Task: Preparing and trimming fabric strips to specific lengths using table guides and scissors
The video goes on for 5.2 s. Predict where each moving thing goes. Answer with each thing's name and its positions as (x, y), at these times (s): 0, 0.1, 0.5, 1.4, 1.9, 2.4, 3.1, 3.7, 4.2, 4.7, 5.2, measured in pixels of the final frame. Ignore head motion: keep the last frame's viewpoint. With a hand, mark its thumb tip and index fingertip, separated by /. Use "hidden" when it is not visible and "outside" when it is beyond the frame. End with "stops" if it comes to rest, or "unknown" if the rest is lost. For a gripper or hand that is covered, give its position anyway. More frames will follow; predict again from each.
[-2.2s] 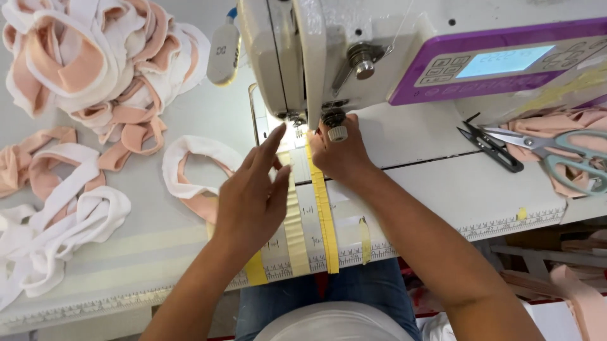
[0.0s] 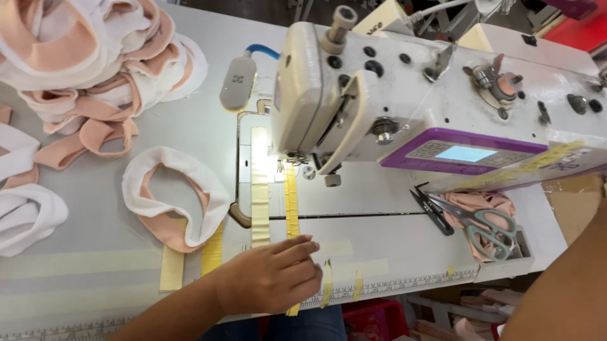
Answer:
black thread snips: (433, 212) (433, 212) (433, 212) (433, 212) (433, 212) (433, 212) (433, 212) (399, 206) (227, 153) (229, 248) (441, 211)
left hand: (318, 271)/(315, 277) (321, 281)/(311, 287) (310, 282)/(298, 291) (278, 179)/(279, 181) (289, 242)/(292, 245) (280, 233)/(282, 222) (219, 139)/(215, 147) (199, 115)/(199, 126) (200, 129)/(213, 123) (203, 251)/(228, 237) (112, 183)/(124, 169)

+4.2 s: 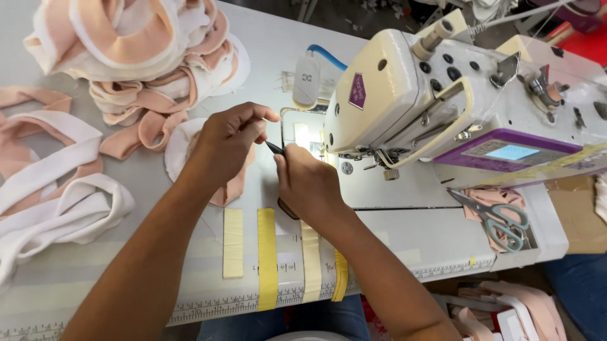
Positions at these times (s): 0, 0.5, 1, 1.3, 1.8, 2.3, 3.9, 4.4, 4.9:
black thread snips: (277, 150) (299, 239) (461, 209) (484, 224) stops
white fabric loop: (180, 142) (180, 142) (180, 142) (267, 148) (315, 249) (364, 256) (308, 264) (307, 267) (336, 267)
peach fabric loop: (234, 182) (234, 182) (234, 182) (261, 190) (362, 262) (378, 237) (358, 211) (360, 222) (375, 228)
left hand: (259, 126)/(273, 121) (273, 242)/(294, 229) (181, 176)/(190, 163) (235, 146)/(238, 141) (271, 239)/(293, 225) (278, 236)/(285, 249) (297, 217)/(300, 211) (288, 218)/(297, 207) (304, 218)/(319, 194)
right hand: (279, 159)/(291, 171) (307, 245)/(308, 259) (469, 227)/(471, 206) (409, 256)/(404, 233) (335, 243)/(330, 245) (384, 222)/(379, 224) unknown

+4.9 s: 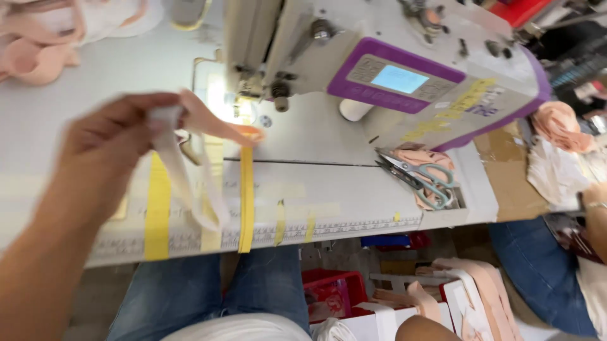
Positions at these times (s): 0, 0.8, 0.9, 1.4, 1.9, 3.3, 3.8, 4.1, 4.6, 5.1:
black thread snips: (400, 174) (314, 218) (285, 235) (256, 227) (254, 224) (302, 244) (276, 239) (272, 239) (275, 241) (279, 243)
white fabric loop: (180, 170) (172, 174) (170, 179) (167, 185) (171, 198) (226, 226) (199, 212) stops
peach fabric loop: (220, 124) (204, 158) (202, 163) (200, 167) (202, 176) (239, 202) (240, 205) (240, 207) (241, 208) (248, 215)
left hand: (163, 131)/(183, 107) (232, 201)/(239, 182) (232, 206)/(237, 184) (226, 220)/(233, 193) (232, 227)/(238, 197) (252, 221)/(255, 225) (253, 232)/(258, 227) (254, 234)/(259, 229) (254, 235)/(262, 232) (257, 239)/(264, 241)
right hand: (515, 334)/(541, 275) (329, 219)/(315, 209) (280, 233)/(271, 228) (251, 231)/(250, 239) (262, 225)/(255, 245) (286, 249)/(281, 232) (266, 247)/(255, 217) (269, 247)/(258, 244) (272, 247)/(257, 229) (276, 251)/(271, 266)

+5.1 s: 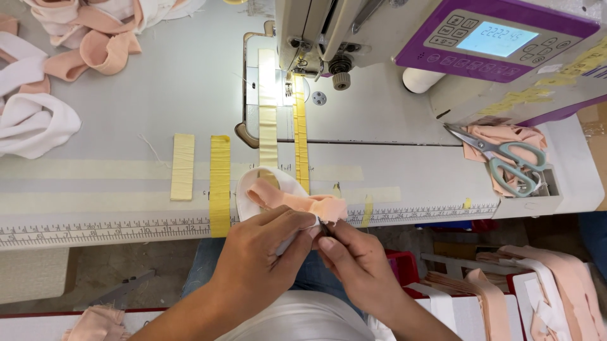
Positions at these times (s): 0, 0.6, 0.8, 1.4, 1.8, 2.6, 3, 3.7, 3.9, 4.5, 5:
black thread snips: (327, 231) (338, 250) (356, 216) (312, 201) (334, 205) (305, 228) (308, 230) (332, 222) (340, 220) (363, 212) (322, 230)
white fabric loop: (249, 201) (251, 202) (269, 185) (221, 170) (216, 172) (226, 176) (226, 176) (235, 184) (275, 226) (282, 230) (295, 220)
peach fabric loop: (296, 202) (300, 207) (302, 201) (267, 177) (278, 182) (275, 182) (276, 184) (284, 201) (294, 239) (316, 222) (315, 204)
left hand: (305, 228)/(313, 230) (309, 233)/(314, 237) (300, 228)/(304, 228) (255, 218)/(236, 214) (286, 210)/(276, 220) (283, 222)/(286, 222) (284, 224)/(289, 225) (279, 226)/(279, 234) (258, 224)/(257, 237) (291, 213)/(295, 221) (293, 224)/(303, 221)
right hand: (325, 239)/(320, 253) (337, 239)/(325, 260) (326, 225)/(324, 210) (316, 206)/(313, 199) (313, 205)/(322, 219) (300, 233)/(284, 207) (301, 235)/(283, 206) (317, 229)/(313, 220) (299, 216)/(308, 228) (335, 210)/(331, 192) (318, 238)/(294, 217)

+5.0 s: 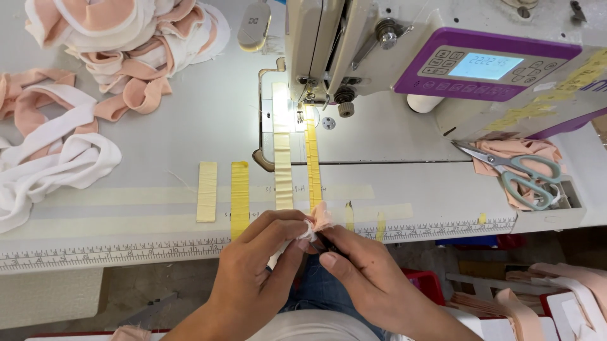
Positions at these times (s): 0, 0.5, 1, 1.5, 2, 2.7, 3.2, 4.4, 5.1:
black thread snips: (328, 244) (242, 158) (156, 72) (212, 108) stops
white fabric loop: (302, 235) (290, 246) outside (127, 147) (209, 178) (247, 226) (218, 218) (191, 195) (210, 180)
peach fabric loop: (321, 220) (314, 224) (149, 103) (186, 96) stops
left hand: (300, 239)/(309, 236) (292, 238)/(298, 243) outside (103, 165)/(93, 93) (124, 164)/(137, 123) (215, 204)/(214, 142) (217, 168)/(229, 139) (163, 172)/(167, 164) (209, 172)/(217, 153)
right hand: (323, 252)/(302, 233) (328, 243)/(317, 223) (142, 80)/(161, 91) (157, 174)/(145, 130) (228, 187)/(229, 198) (262, 163)/(248, 138) (228, 264)/(215, 243) (221, 225)/(211, 204) (217, 228)/(214, 213)

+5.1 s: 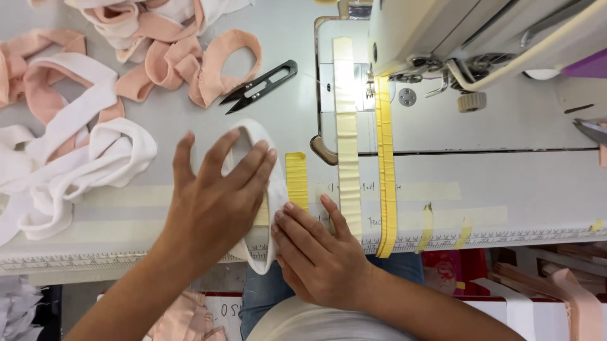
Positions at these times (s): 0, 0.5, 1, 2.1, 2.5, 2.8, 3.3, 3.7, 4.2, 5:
white fabric loop: (266, 194) (269, 196) (266, 204) (276, 233) (277, 231) (279, 226) (280, 220) (280, 213) (275, 210) (274, 197)
left hand: (263, 183)/(272, 158) (277, 198)/(277, 155) (274, 205)/(276, 159) (264, 194)/(282, 157) (278, 204)/(281, 157) (273, 200)/(278, 157) (285, 213)/(278, 162) (284, 218)/(279, 162) (276, 203)/(280, 152) (281, 193)/(279, 141)
right hand: (280, 257)/(273, 235) (285, 263)/(270, 245) (298, 305)/(284, 292) (286, 293)/(274, 287) (282, 290)/(288, 305) (288, 287)/(292, 299) (286, 294)/(276, 289) (308, 307)/(295, 276) (296, 274)/(277, 252) (296, 270)/(277, 249)

